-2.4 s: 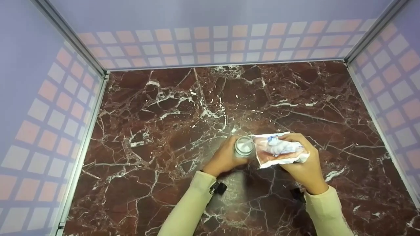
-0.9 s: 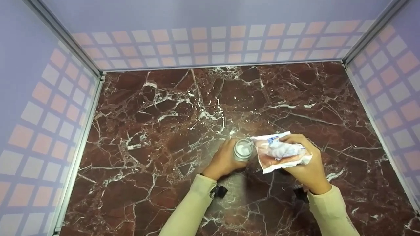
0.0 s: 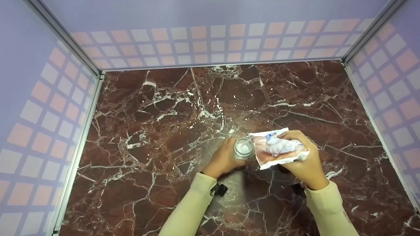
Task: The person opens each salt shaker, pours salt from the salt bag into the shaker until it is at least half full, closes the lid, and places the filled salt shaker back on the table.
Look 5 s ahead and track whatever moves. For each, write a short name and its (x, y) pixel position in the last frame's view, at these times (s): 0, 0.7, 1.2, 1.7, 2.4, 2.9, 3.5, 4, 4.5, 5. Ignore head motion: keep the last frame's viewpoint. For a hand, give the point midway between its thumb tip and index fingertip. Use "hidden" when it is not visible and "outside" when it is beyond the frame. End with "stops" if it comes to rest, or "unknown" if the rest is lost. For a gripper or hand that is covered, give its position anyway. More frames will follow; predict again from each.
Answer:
white and pink salt bag: (277, 148) (277, 148) (279, 148) (277, 150) (280, 152) (278, 149) (277, 159) (269, 174) (274, 179) (267, 184)
left hand: (241, 149) (242, 149) (241, 149) (241, 149) (241, 149) (243, 149) (238, 145) (254, 165) (258, 168) (258, 168)
right hand: (275, 147) (275, 148) (277, 148) (276, 148) (276, 149) (282, 145) (282, 157) (271, 168) unknown

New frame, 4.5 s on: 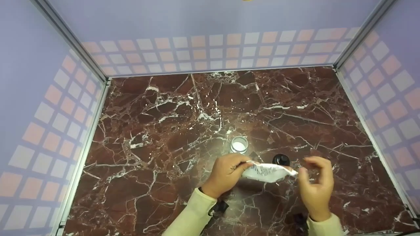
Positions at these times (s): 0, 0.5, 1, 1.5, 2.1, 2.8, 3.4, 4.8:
white and pink salt bag: (266, 172) (260, 177) (290, 128) (291, 132) (288, 137) (289, 144) stops
black shaker lid: (281, 161) (281, 161) (281, 161) (281, 161) (281, 161) (282, 160) (273, 161) (239, 143)
left hand: (251, 162) (252, 162) (215, 141) (221, 144) (228, 146) (236, 142) (238, 143) (240, 145)

